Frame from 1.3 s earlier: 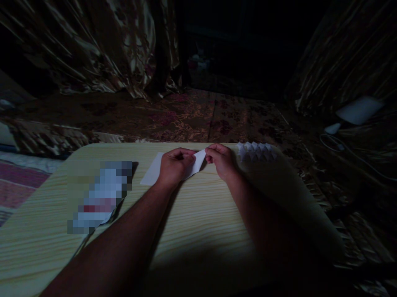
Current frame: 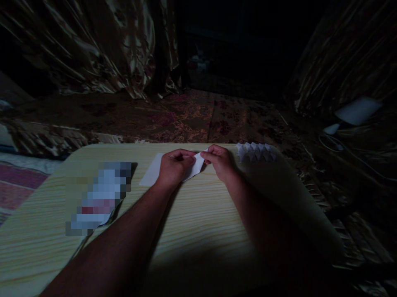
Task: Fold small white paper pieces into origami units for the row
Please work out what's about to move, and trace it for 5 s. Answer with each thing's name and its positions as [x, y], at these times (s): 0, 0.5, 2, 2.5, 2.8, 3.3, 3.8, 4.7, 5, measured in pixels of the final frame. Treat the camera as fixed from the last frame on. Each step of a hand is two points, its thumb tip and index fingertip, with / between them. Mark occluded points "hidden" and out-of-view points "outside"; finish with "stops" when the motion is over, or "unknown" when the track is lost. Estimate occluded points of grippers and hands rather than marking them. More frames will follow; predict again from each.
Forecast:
left hand: [197, 158]/[195, 155] [197, 158]/[194, 155] [192, 155]/[191, 153] [196, 157]/[195, 155] [196, 157]/[195, 156] [196, 158]/[195, 155] [195, 156]/[192, 154] [191, 155]/[190, 152] [190, 154]/[189, 152]
right hand: [202, 153]/[207, 156] [211, 146]/[212, 150] [201, 154]/[201, 155] [197, 157]/[198, 157] [199, 156]/[204, 157] [203, 152]/[207, 153] [204, 149]/[204, 151] [193, 156]/[200, 163] [193, 156]/[199, 164]

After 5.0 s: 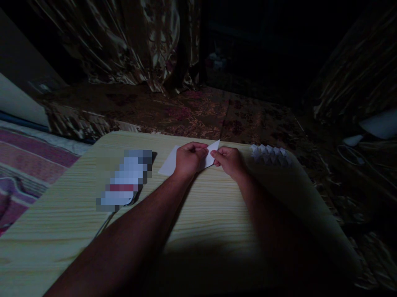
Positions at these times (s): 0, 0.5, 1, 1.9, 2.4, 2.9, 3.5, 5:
folded white paper piece: [210, 155] [209, 156] [208, 155] [208, 161] [206, 165] [206, 166] [210, 168] [211, 156]
left hand: [209, 149]/[207, 147] [209, 149]/[206, 146] [207, 148]/[204, 145] [213, 155]/[213, 151] [209, 152]/[208, 150] [204, 146]/[205, 147] [213, 154]/[209, 156] [211, 150]/[208, 145]
right hand: [212, 151]/[216, 160] [210, 155]/[215, 160] [210, 156]/[215, 163] [213, 158]/[215, 163] [210, 161]/[214, 166] [211, 161]/[215, 166] [213, 157]/[216, 162] [217, 153]/[219, 157]

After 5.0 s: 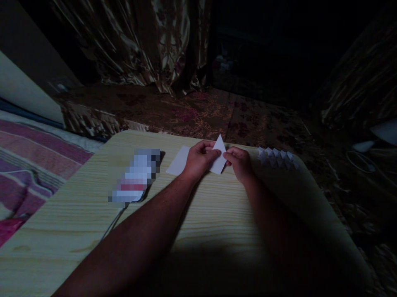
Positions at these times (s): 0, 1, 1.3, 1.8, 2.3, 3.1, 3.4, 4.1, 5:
folded white paper piece: [218, 157] [220, 160] [219, 162] [219, 164] [218, 162] [218, 160] [218, 159] [221, 165] [220, 162]
right hand: [224, 154]/[226, 159] [224, 153]/[225, 156] [224, 154]/[224, 153] [224, 155]/[223, 154] [232, 147]/[228, 156] [224, 153]/[224, 157] [223, 153]/[224, 156] [222, 154]/[224, 154] [221, 154]/[222, 152]

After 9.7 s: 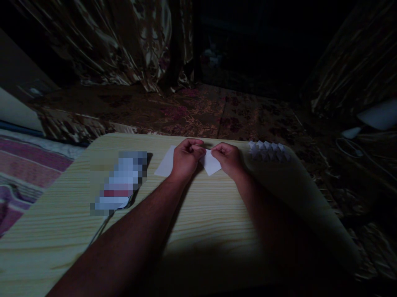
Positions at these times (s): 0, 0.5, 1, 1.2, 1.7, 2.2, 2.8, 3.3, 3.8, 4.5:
folded white paper piece: [211, 162] [212, 163] [213, 162] [214, 162] [215, 161] [215, 158] [214, 157] [209, 153] [204, 155] [207, 160]
left hand: [205, 150]/[202, 143] [206, 150]/[201, 145] [207, 150]/[202, 146] [209, 151]/[204, 145] [211, 151]/[207, 148] [209, 151]/[206, 144] [207, 149]/[207, 150] [207, 148]/[204, 151] [208, 149]/[205, 152] [210, 155]/[207, 157]

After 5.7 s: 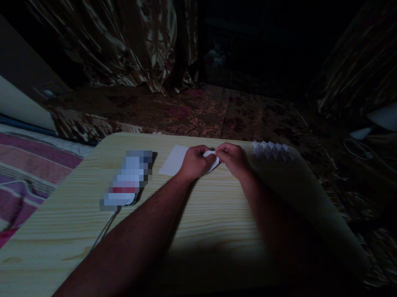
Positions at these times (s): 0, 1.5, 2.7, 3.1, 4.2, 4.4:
folded white paper piece: [212, 160] [215, 161] [214, 162] [215, 162] [211, 155] [211, 149]
left hand: [215, 156]/[212, 158] [216, 156]/[213, 160] [216, 158]/[215, 161] [216, 158]/[215, 161] [213, 152]/[210, 153] [213, 151]/[207, 144]
right hand: [217, 153]/[216, 153] [217, 153]/[216, 153] [216, 154]/[215, 154] [216, 155]/[215, 155] [220, 149]/[220, 150] [224, 146]/[224, 146]

